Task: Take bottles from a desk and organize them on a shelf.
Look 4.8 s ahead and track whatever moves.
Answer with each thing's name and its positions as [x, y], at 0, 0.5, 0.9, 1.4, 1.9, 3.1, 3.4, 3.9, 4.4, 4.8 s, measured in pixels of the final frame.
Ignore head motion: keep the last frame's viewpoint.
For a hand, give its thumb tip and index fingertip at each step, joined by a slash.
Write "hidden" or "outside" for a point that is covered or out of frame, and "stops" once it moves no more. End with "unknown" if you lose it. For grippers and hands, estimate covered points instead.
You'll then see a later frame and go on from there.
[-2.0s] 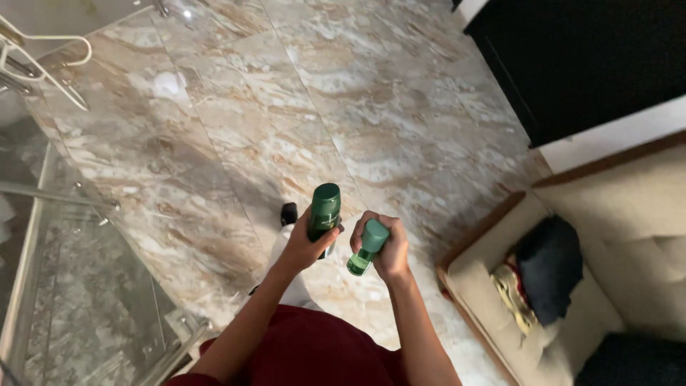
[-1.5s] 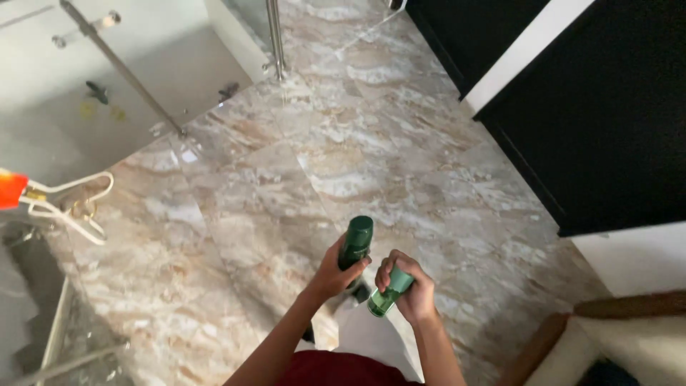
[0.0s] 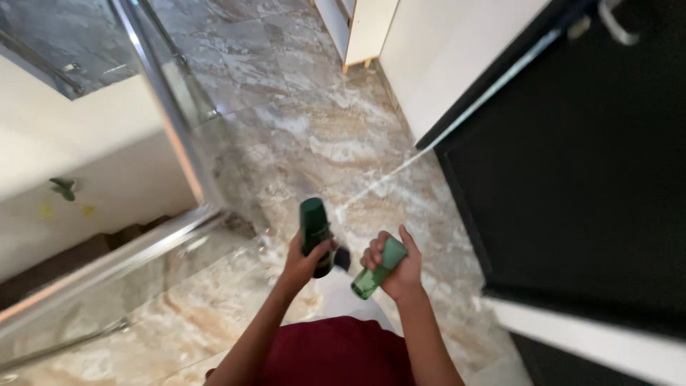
dark green bottle: [315, 234] [282, 77] outside outside outside outside outside outside outside outside
light green bottle with mint cap: [378, 268] [346, 56] outside outside outside outside outside stops
left hand: [329, 246]/[327, 233] [294, 76]/[291, 70] outside outside outside outside outside outside outside outside
right hand: [398, 230]/[383, 249] [357, 30]/[349, 47] outside outside outside outside outside outside outside outside

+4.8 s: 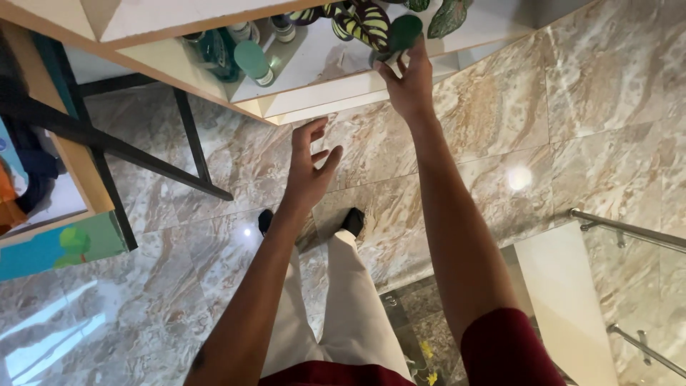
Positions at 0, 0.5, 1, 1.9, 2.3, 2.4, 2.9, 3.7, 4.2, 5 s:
left hand: [341, 152]/[325, 122] [334, 158]/[316, 131] [327, 167]/[310, 144] [355, 150]/[351, 135] [417, 229]/[417, 219] [450, 254]/[449, 245] [638, 263]/[632, 256] outside outside outside
right hand: [377, 61]/[402, 25] [371, 59]/[394, 24] [367, 26]/[384, 7] [383, 76]/[388, 76] [463, 235]/[462, 229] [512, 268]/[509, 262] outside/[680, 284] outside outside outside

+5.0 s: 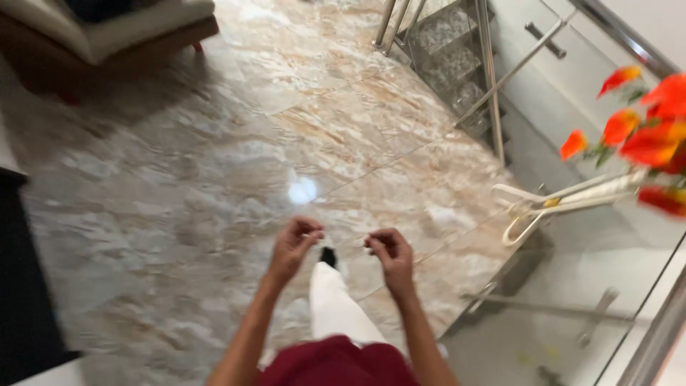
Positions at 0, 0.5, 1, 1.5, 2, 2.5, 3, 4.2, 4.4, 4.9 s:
left hand: [316, 237]/[314, 231] [314, 58]/[311, 54] outside outside outside outside outside outside outside outside
right hand: [374, 240]/[372, 236] [364, 42]/[362, 41] outside outside outside outside outside outside outside outside

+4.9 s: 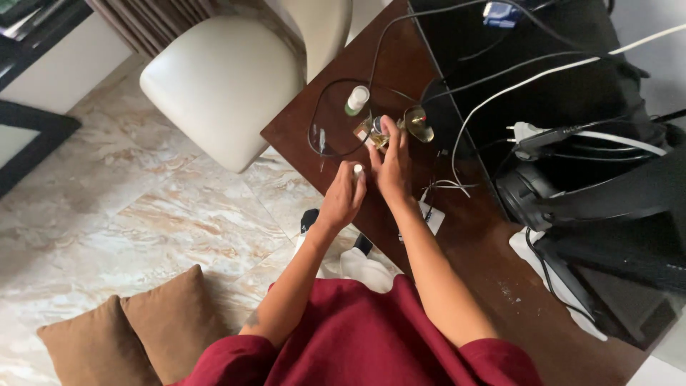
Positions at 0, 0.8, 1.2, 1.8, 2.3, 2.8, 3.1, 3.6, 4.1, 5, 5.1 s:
small yellow bottle with white cap: [358, 172] [386, 184] [371, 162] [349, 131] [332, 106] [341, 107] hidden hidden hidden hidden hidden
square glass perfume bottle: [374, 132] [410, 205] [423, 253] [326, 180] [336, 115] [346, 117] [357, 176] outside outside outside outside
ornate bronze perfume bottle: [416, 124] [416, 124] [416, 124] [416, 124] [416, 117] [417, 141] [443, 214] outside outside outside outside
pale green bottle with white pump: [357, 101] [357, 101] [357, 101] [357, 101] [357, 101] [359, 87] [388, 166] outside outside outside outside
left hand: [364, 175]/[361, 164] [407, 199]/[404, 185] [431, 275]/[446, 245] [344, 194]/[339, 177] [341, 123]/[349, 102] [353, 129]/[374, 92] [358, 201]/[397, 178] outside outside outside outside
right hand: [371, 145]/[385, 116] [415, 216]/[432, 178] [425, 274]/[450, 238] [383, 232]/[392, 207] [394, 115]/[432, 110] [400, 136]/[403, 136] [413, 219]/[418, 221] outside outside outside outside

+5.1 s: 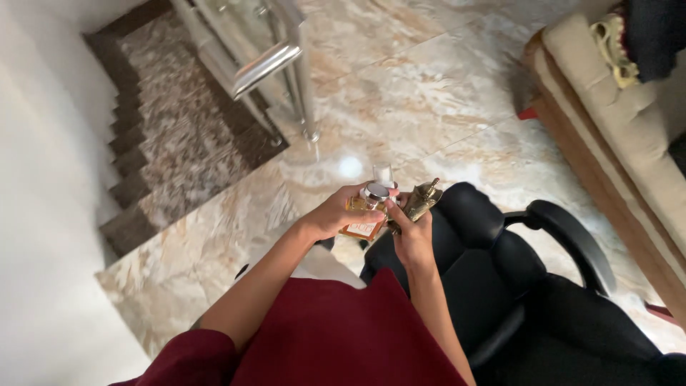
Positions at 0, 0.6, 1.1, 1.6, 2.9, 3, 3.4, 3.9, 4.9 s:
square glass perfume bottle: [366, 212] outside outside outside outside outside outside outside outside
ornate bronze perfume bottle: [418, 204] outside outside outside outside outside outside outside outside
pale green bottle with white pump: [384, 178] outside outside outside outside outside outside outside outside
left hand: [381, 217]/[394, 193] outside outside outside outside outside outside outside outside
right hand: [390, 204]/[394, 199] outside outside outside outside outside outside outside outside

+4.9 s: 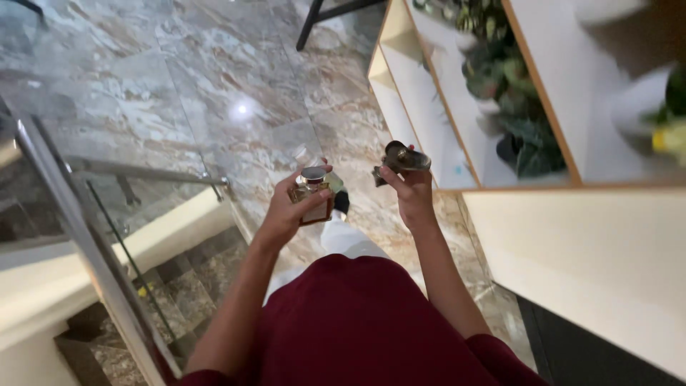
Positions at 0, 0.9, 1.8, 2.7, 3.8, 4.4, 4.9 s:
square glass perfume bottle: [312, 196] outside outside outside outside outside outside
ornate bronze perfume bottle: [401, 162] outside outside stops
pale green bottle with white pump: [328, 178] outside outside outside outside stops
left hand: [326, 193]/[327, 167] outside outside outside outside outside outside
right hand: [383, 172]/[393, 155] [396, 36]/[410, 35] [413, 0]/[416, 13] outside outside outside outside

